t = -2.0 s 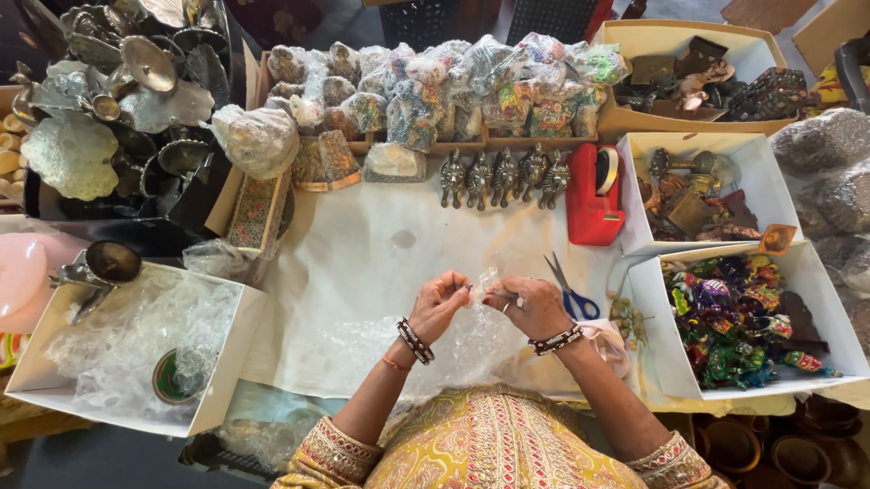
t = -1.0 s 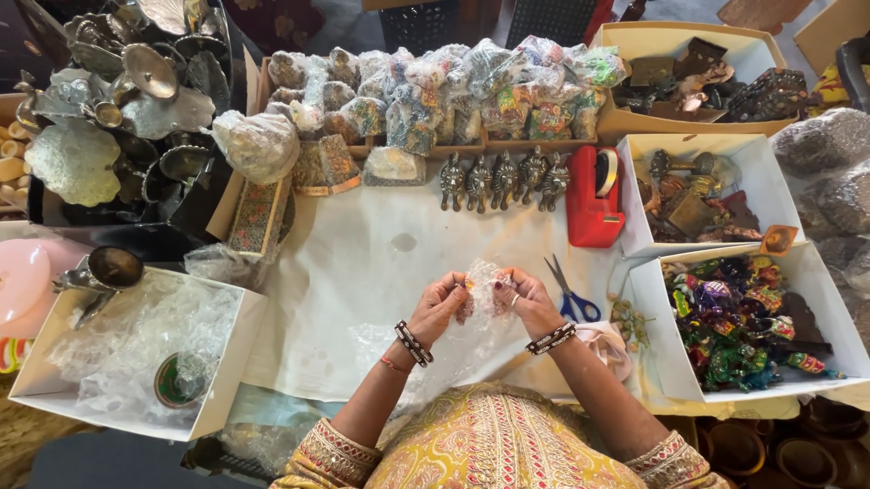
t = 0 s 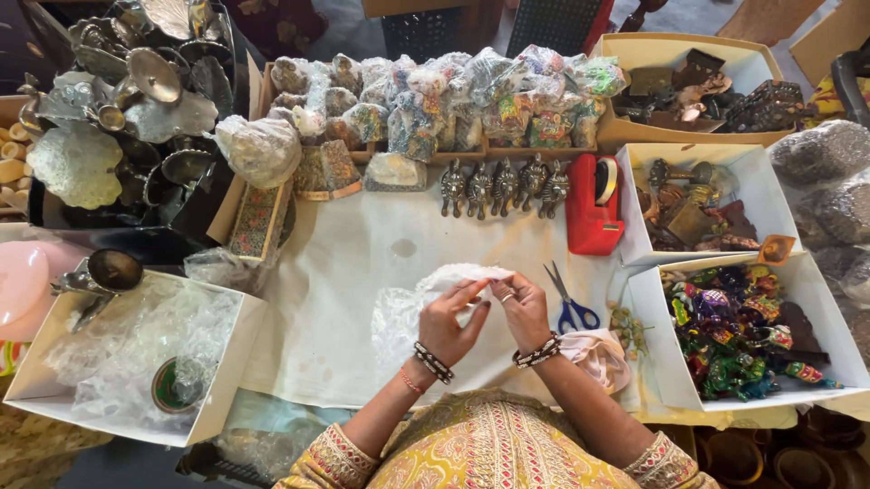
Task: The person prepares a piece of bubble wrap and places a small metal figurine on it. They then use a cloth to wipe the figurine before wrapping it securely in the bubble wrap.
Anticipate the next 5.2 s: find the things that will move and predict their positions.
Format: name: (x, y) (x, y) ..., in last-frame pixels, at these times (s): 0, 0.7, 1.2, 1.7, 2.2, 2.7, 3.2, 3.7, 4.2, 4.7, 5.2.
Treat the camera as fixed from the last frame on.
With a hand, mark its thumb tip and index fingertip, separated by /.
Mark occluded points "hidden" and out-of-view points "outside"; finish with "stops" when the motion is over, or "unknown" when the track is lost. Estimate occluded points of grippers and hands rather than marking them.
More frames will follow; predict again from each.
clear bubble wrap sheet: (438, 299) (455, 299) (459, 309) (459, 307) (456, 319) (452, 313) (467, 286) (466, 304) (452, 281) (466, 294) (434, 284)
left hand: (484, 307)/(482, 279) (472, 287)/(461, 284) (459, 278)/(455, 280) (469, 284)/(463, 280) (471, 288)/(462, 284) (455, 274)/(454, 275) (471, 309)/(463, 289) (454, 289)/(461, 285) (439, 280)/(441, 255) (439, 290)/(437, 267) (431, 301)/(412, 258)
right hand: (493, 282)/(487, 275) (485, 290)/(489, 287) (484, 291)/(484, 288) (478, 294)/(488, 283) (487, 295)/(489, 287) (501, 279)/(490, 278) (509, 276)/(506, 279) (515, 283)/(492, 297) (478, 301)/(482, 274) (507, 290)/(503, 275) (517, 295)/(512, 283)

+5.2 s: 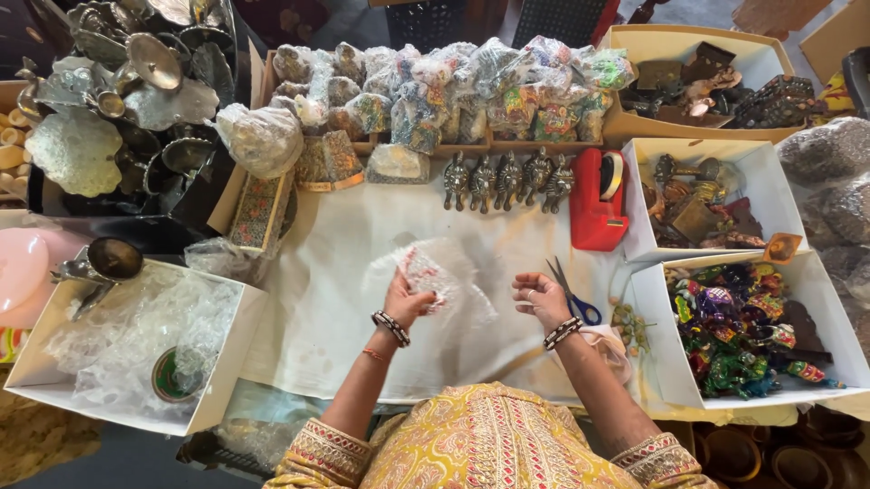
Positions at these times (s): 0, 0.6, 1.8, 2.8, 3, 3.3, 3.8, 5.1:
clear bubble wrap sheet: (438, 278) (431, 305) (446, 298) (453, 289) (456, 285) (454, 284) (453, 279) (439, 280)
left hand: (434, 295)/(417, 252) (463, 335)/(470, 321) (419, 282)/(407, 271) (465, 344)/(464, 299) (472, 321)/(456, 280) (459, 343)/(447, 292) (460, 356)/(447, 302) (482, 344)/(473, 303)
right hand: (521, 291)/(516, 279) (467, 317)/(461, 303) (464, 342)/(481, 286) (479, 321)/(486, 283) (477, 294)/(482, 276) (474, 323)/(482, 275) (479, 341)/(479, 276) (422, 209)/(425, 189)

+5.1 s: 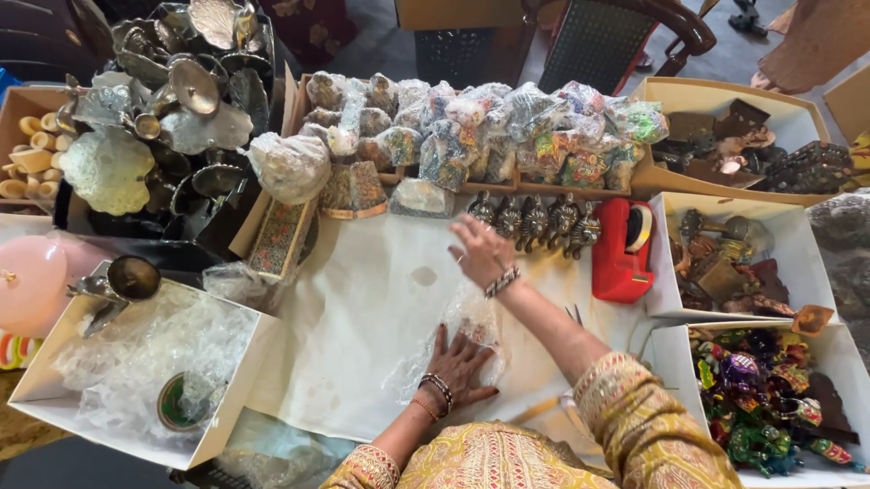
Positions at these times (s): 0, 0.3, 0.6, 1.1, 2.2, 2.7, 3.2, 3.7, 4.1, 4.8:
clear bubble wrap sheet: (465, 333) (458, 328) (477, 328) (472, 329) (488, 342) stops
small metal figurine: (483, 213) (483, 213) (483, 213) (483, 213) (488, 219) (487, 281) (486, 336) (478, 341) (481, 344) (465, 344)
pale pink cloth: (614, 415) (614, 415) (614, 415) (614, 415) (614, 415) (614, 415) (614, 415) (614, 415) (618, 419) (468, 356)
left hand: (497, 393)/(490, 347) (498, 394)/(492, 350) (497, 395)/(495, 344) (488, 381)/(491, 340) (494, 232)/(490, 205) (476, 294)/(479, 267) (473, 359)/(485, 332) (465, 374)/(451, 330) (482, 379)/(462, 330) (471, 357)/(467, 343)
right hand: (449, 249)/(453, 229) (472, 329)/(472, 307) (501, 347)/(503, 325) (475, 361)/(466, 353) (477, 350)/(491, 307) (476, 351)/(509, 302) (477, 360)/(510, 303) (518, 351)/(524, 330) (562, 429)/(570, 404) (468, 352)/(462, 333)

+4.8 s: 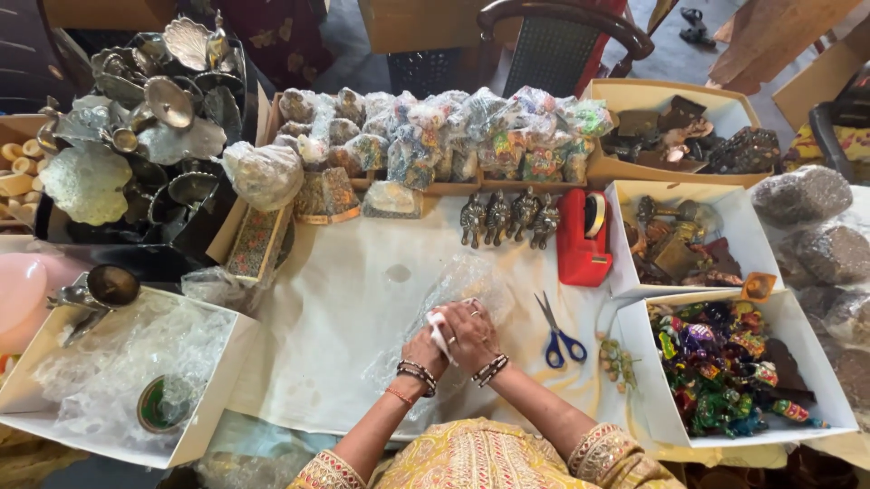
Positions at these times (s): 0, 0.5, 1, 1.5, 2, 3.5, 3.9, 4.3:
small metal figurine: (442, 330) (451, 335) (456, 326) (455, 327) (459, 319) (459, 327) (455, 326) (451, 336)
pale pink cloth: (439, 330) (450, 318) (460, 320) (454, 313) (471, 308) (466, 305) (471, 335) (453, 317)
left hand: (448, 342)/(444, 329) (463, 342)/(444, 317) (466, 341)/(448, 312) (457, 341)/(446, 313) (462, 340)/(447, 311) (462, 344)/(448, 315) (460, 343)/(448, 316) (459, 346)/(443, 322)
right hand: (439, 327)/(433, 311) (450, 300)/(453, 310) (452, 298)/(455, 306) (460, 309)/(460, 302) (472, 288)/(467, 295) (475, 308)/(475, 296) (471, 333)/(471, 325) (461, 325)/(460, 314)

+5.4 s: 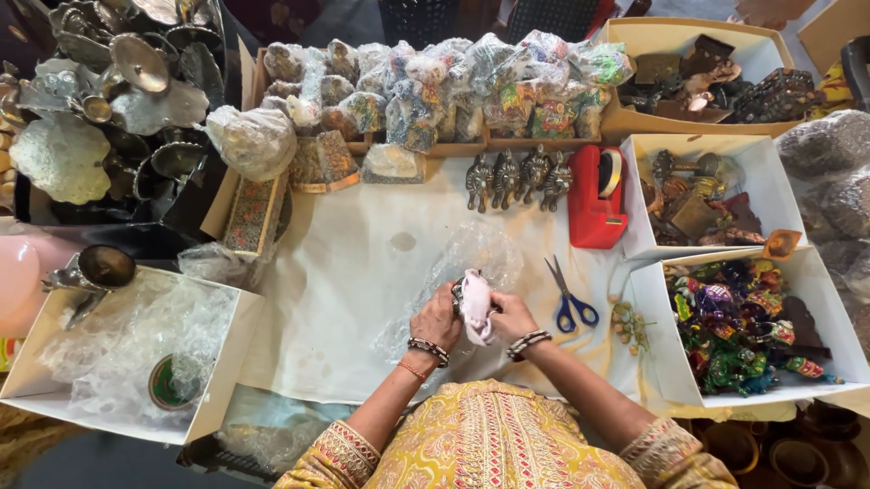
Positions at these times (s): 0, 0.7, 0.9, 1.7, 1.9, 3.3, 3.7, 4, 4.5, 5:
pale pink cloth: (476, 306) (466, 302) (483, 279) (456, 291) (458, 289) (463, 287) (483, 280) (503, 261) (481, 273) (468, 298)
left hand: (455, 312)/(451, 283) (460, 312)/(451, 292) (472, 317)/(455, 289) (464, 313)/(447, 284) (463, 317)/(449, 287) (468, 317)/(451, 294) stops
right hand: (485, 315)/(474, 299) (460, 275)/(461, 280) (485, 253)/(487, 260) (462, 267)/(459, 271) (457, 272)/(459, 273) (468, 275)/(468, 270) (494, 271)/(491, 261) (510, 258)/(517, 251) (492, 275)/(486, 266) (481, 298)/(481, 288)

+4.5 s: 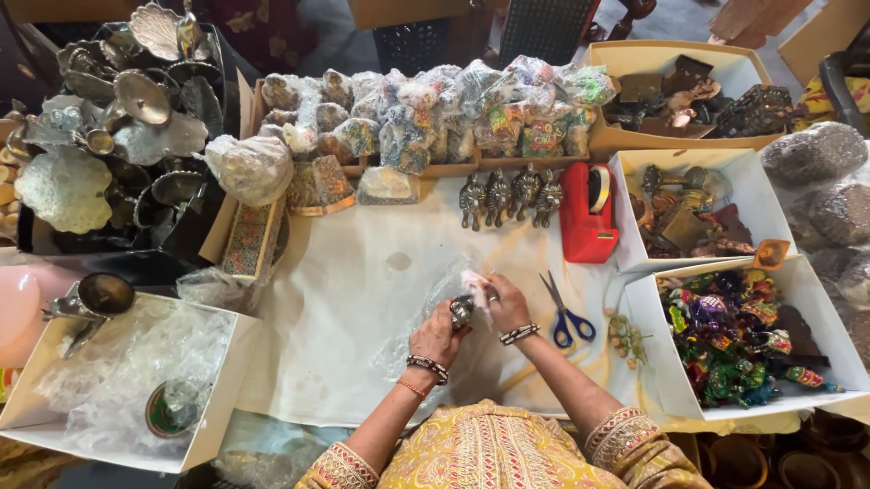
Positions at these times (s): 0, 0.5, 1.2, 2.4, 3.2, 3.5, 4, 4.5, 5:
small metal figurine: (462, 311) (457, 317) (460, 307) (455, 318) (459, 317) (454, 320) (446, 326) (452, 314) (461, 307)
pale pink cloth: (476, 287) (463, 312) (479, 298) (458, 303) (452, 291) (461, 309) (438, 303) (469, 316) (481, 300)
left hand: (469, 329)/(450, 301) (467, 330)/(447, 302) (468, 328)/(449, 300) (469, 326)/(450, 301) (468, 325)/(446, 306) (467, 328)/(448, 310) (465, 332)/(446, 322) (469, 328)/(455, 298) (471, 324)/(456, 295)
right hand: (487, 288)/(480, 280) (475, 311)/(475, 301) (475, 306)/(477, 300) (470, 299)/(469, 291) (466, 297)/(461, 286) (479, 318)/(469, 310) (449, 304)/(448, 298) (488, 330)/(478, 322) (477, 311)/(478, 301)

